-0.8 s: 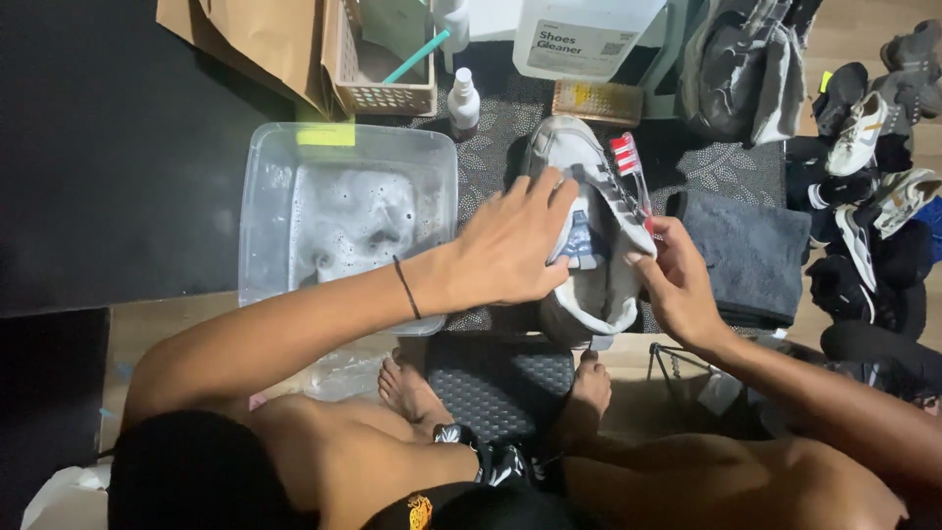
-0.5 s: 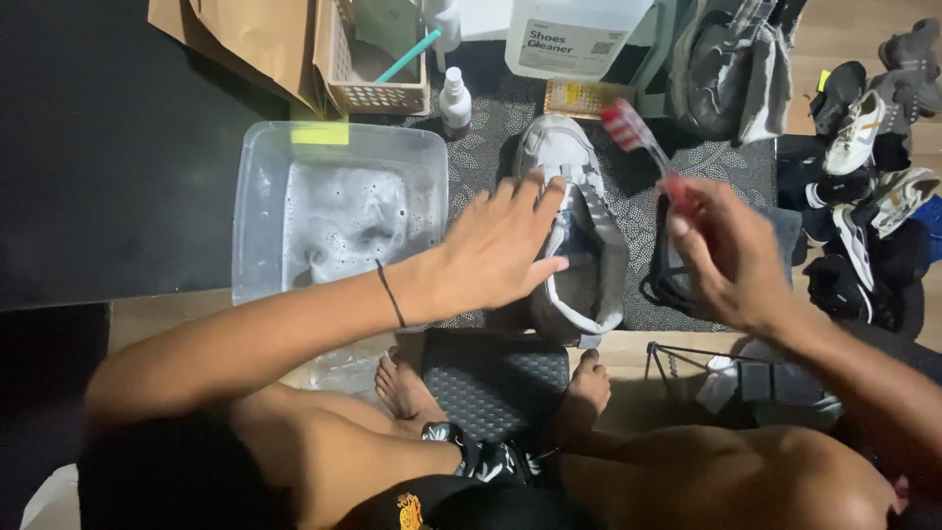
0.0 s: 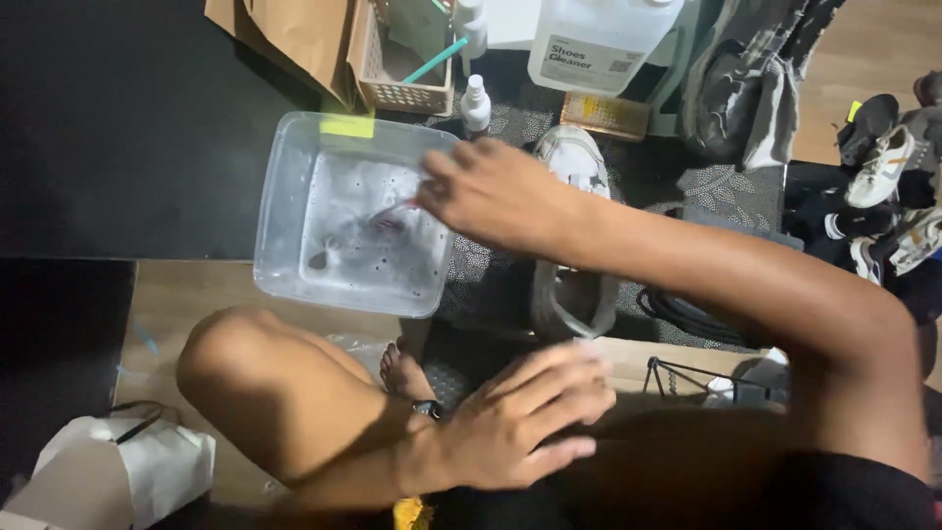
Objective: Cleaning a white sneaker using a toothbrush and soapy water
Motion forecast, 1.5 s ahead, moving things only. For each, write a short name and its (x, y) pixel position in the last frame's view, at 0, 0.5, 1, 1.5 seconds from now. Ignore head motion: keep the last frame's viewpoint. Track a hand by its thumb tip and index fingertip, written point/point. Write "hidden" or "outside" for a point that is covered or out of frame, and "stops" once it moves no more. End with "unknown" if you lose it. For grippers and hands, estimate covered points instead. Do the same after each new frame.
red and white toothbrush: (409, 206) (395, 210) (518, 207) (517, 244)
left hand: (595, 443)/(607, 400) (596, 371)/(595, 332) (586, 341)/(573, 299) (578, 333)/(569, 294)
right hand: (440, 210)/(424, 189) (415, 206)/(428, 197) (572, 237)/(593, 229) (584, 242)/(592, 244)

